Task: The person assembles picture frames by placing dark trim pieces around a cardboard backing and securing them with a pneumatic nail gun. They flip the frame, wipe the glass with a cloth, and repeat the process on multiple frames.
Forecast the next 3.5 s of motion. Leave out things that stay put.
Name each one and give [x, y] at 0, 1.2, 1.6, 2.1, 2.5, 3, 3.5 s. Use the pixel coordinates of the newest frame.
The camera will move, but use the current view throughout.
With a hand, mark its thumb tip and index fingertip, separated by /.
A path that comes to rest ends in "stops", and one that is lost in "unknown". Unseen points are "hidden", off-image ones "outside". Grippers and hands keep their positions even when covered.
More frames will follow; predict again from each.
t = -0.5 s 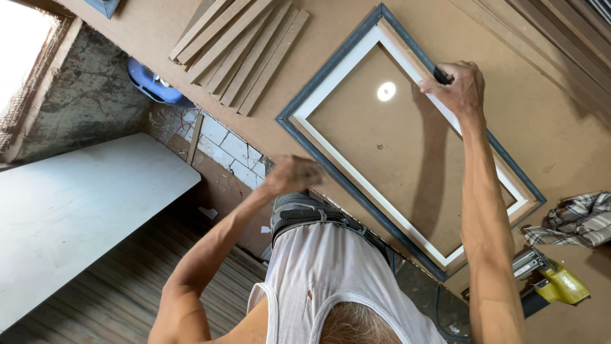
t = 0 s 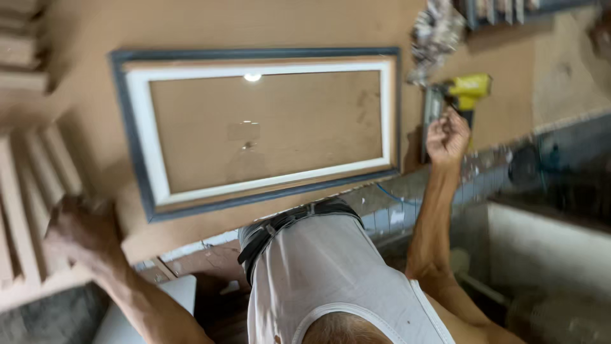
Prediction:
yellow pneumatic nail gun: [460, 100] [468, 112] [411, 61] [201, 62] [202, 65] [211, 75] [258, 73]
short wooden strip: [74, 182] [141, 124] [146, 123] [156, 121] [160, 122] [165, 121] [160, 106]
left hand: [80, 191]/[74, 198] [143, 142]/[126, 131] [148, 136]/[138, 130] [155, 141]/[142, 130] [160, 140]/[146, 131] [167, 135]/[149, 129] [169, 127]/[152, 122]
right hand: [453, 105]/[453, 101] [492, 100]/[489, 99] [419, 73]/[420, 57] [216, 78]/[212, 65] [219, 76]/[217, 68] [234, 90]/[225, 80] [280, 88]/[280, 79]

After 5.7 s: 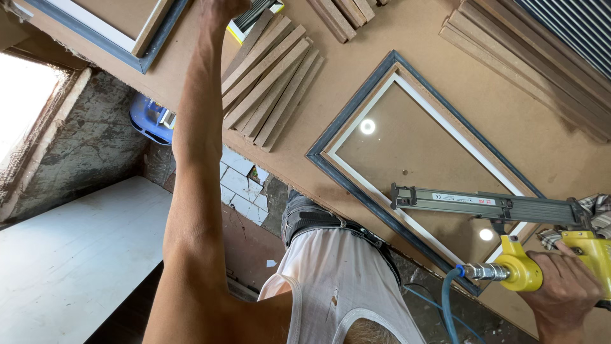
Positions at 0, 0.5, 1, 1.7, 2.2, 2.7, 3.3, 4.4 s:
yellow pneumatic nail gun: [539, 248] [542, 256] [539, 258] [527, 259] [509, 259] [500, 254] [511, 247] [455, 126]
gray strip of nails: hidden hidden hidden outside [418, 146] hidden hidden hidden
right hand: [512, 254]/[533, 257] [515, 258]/[527, 264] [508, 260]/[520, 265] [499, 272]/[509, 268] [486, 270]/[490, 265] [470, 269]/[480, 268] [484, 260]/[491, 262] [451, 139]/[462, 138]

